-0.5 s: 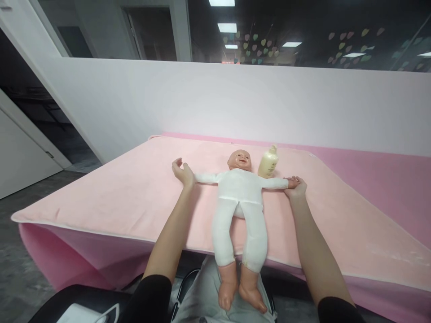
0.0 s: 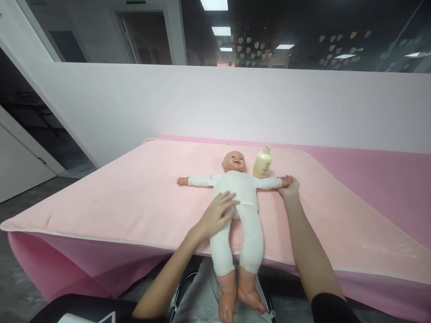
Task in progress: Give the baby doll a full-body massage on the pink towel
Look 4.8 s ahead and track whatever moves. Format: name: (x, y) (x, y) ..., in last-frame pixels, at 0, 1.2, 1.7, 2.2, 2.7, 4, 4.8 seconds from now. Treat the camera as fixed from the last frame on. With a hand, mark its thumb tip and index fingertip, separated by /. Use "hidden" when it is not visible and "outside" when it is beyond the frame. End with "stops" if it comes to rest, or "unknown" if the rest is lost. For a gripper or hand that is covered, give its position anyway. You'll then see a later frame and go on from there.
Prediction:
left hand: (234, 212)/(242, 204) (212, 298)/(215, 305) (213, 281)/(201, 262) (212, 282)/(199, 267) (211, 281)/(201, 259) (212, 284)/(203, 258) (212, 285)/(204, 260)

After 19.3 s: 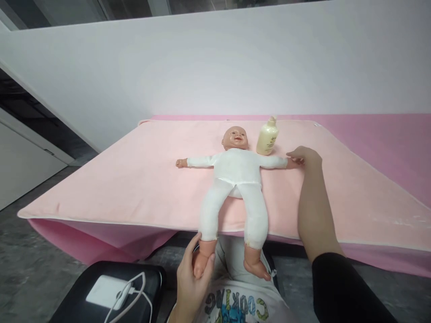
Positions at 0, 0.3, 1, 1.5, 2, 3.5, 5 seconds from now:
left hand: (209, 255)/(199, 235) (214, 250)/(206, 232) (203, 231)/(197, 226) (221, 203)/(217, 192) (224, 201)/(220, 185) (204, 248)/(198, 219) (218, 238)/(221, 217)
right hand: (287, 155)/(292, 159) (283, 157)/(290, 161) (271, 130)/(272, 119) (225, 150)/(225, 145) (226, 154)/(225, 151) (299, 134)/(287, 134) (295, 132)/(293, 135)

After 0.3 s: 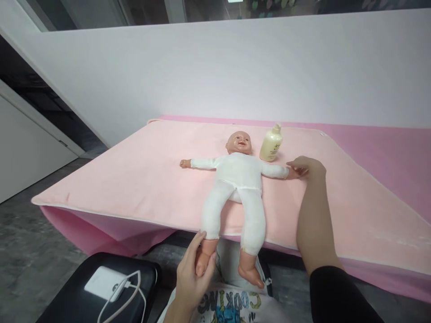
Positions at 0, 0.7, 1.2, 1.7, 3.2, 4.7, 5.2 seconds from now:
left hand: (210, 252)/(203, 234) (201, 232)/(195, 227) (220, 207)/(217, 196) (224, 205)/(220, 189) (200, 249)/(197, 221) (215, 241)/(220, 220) (206, 242)/(203, 221)
right hand: (286, 165)/(292, 169) (274, 139)/(277, 127) (228, 154)/(228, 149) (229, 158)/(228, 155) (303, 143)/(291, 143) (299, 141)/(297, 144) (301, 149)/(293, 151)

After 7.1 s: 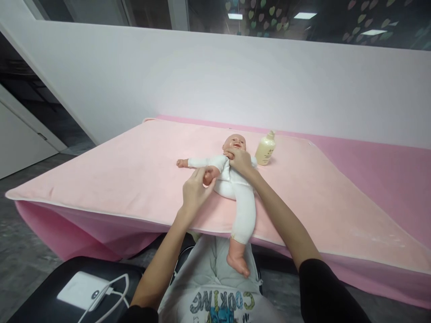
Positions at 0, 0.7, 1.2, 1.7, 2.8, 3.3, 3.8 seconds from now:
left hand: (213, 179)/(211, 171) (199, 227)/(196, 217) (197, 237)/(196, 225) (223, 182)/(223, 171) (218, 206)/(219, 194) (211, 234)/(216, 221) (210, 228)/(214, 213)
right hand: (228, 156)/(224, 155) (289, 136)/(291, 139) unknown

